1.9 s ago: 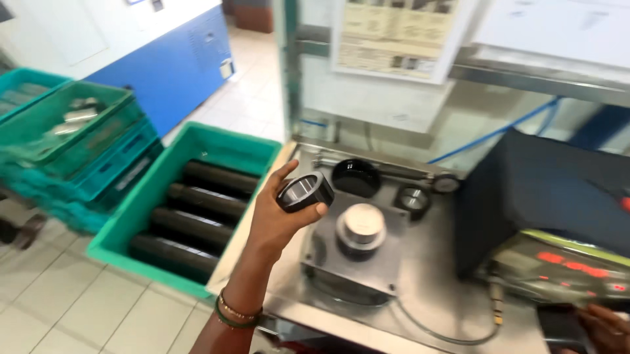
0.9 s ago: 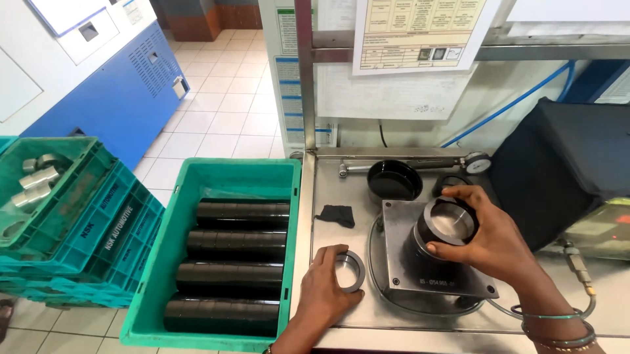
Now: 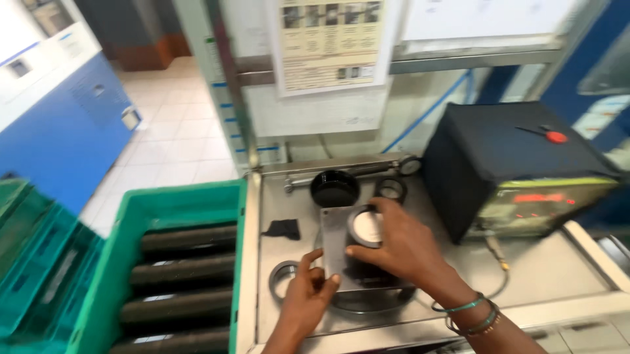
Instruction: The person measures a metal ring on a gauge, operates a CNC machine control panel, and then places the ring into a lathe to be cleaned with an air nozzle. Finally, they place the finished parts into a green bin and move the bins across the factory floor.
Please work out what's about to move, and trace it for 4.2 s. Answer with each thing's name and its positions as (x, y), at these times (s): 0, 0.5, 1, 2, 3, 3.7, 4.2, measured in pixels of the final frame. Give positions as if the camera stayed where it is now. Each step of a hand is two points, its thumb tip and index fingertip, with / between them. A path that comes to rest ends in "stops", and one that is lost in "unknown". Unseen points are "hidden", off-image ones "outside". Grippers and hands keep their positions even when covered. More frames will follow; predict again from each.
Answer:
black metal ring: (366, 230) (368, 237) (367, 233) (368, 216) (216, 235) (248, 226) (230, 224)
left hand: (337, 279)/(322, 253) (335, 277)/(320, 254) (336, 279)/(321, 254) (335, 274)/(301, 230) (211, 227)/(222, 220) (254, 254)/(249, 215) (228, 219)/(241, 210)
right hand: (351, 252)/(374, 200) (369, 257)/(353, 214) (369, 261)/(355, 208) (356, 247)/(353, 190) (278, 225)/(280, 220) (267, 185)/(260, 199) (244, 209)/(243, 202)

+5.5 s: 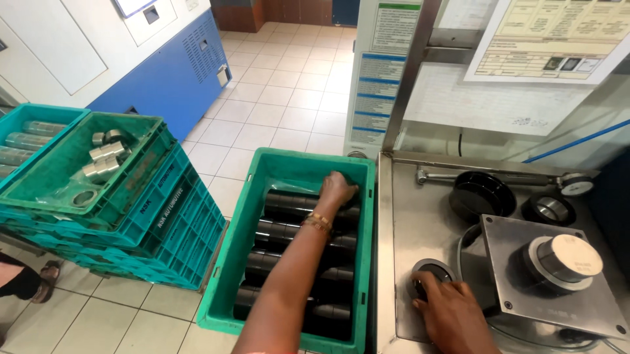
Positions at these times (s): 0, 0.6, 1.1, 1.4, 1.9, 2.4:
black metal ring: (430, 277) (422, 252) (418, 253) (389, 232) (316, 174) hidden
left hand: (360, 190)/(334, 174) (432, 283)/(429, 239) (429, 277)/(411, 229) (386, 220)/(395, 220) (333, 179)/(301, 166) (326, 177)/(301, 169)
right hand: (419, 299)/(417, 276) (444, 239)/(430, 230) (445, 216)/(417, 224) (409, 237)/(403, 213) (412, 240)/(415, 229) (477, 324)/(477, 316)

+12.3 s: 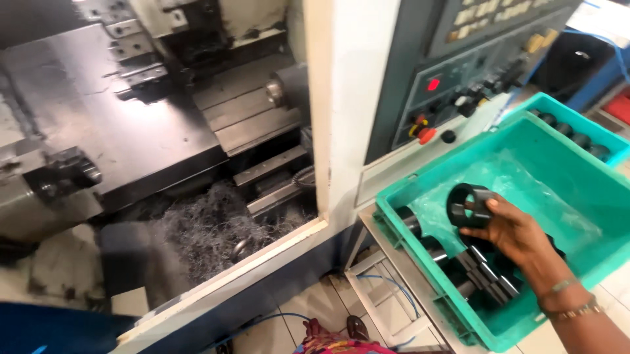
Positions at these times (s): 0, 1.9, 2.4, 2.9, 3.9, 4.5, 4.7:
thick black ring: (470, 206) (80, 126) (78, 128) (79, 125) (184, 150) (180, 154) (187, 153)
shiny dark metal ring: hidden (75, 161) (81, 163) (84, 162) (185, 185) (183, 191) (188, 189)
air blow gun: hidden hidden hidden (163, 274) (49, 189) (145, 215) (146, 208)
right hand: (493, 201)/(475, 194) (94, 105)/(70, 131) (93, 105)/(68, 129) (93, 103)/(70, 128) (193, 130)/(176, 149) (190, 134)/(173, 153) (198, 133)/(180, 152)

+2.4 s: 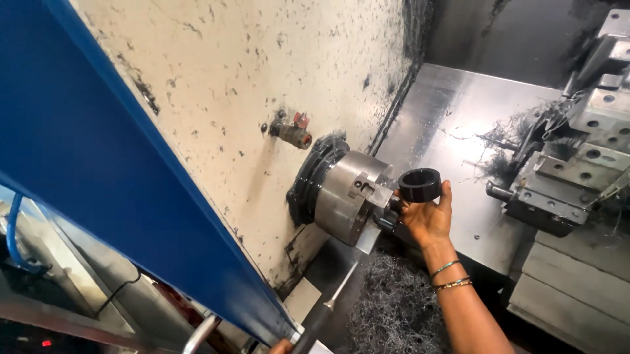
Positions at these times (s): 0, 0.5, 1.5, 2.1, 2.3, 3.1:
thick black ring: (419, 184) (423, 182) (477, 290) (469, 288) (476, 293) (482, 300)
shiny dark metal ring: (391, 210) (393, 211) (438, 317) (430, 319) (436, 320) (444, 331)
air blow gun: hidden (337, 327) (360, 239) (384, 310) (388, 294) (400, 279)
right hand: (451, 180)/(412, 178) (453, 178)/(414, 177) (515, 290)/(470, 275) (506, 289)/(463, 276) (515, 294)/(469, 280) (522, 302)/(476, 285)

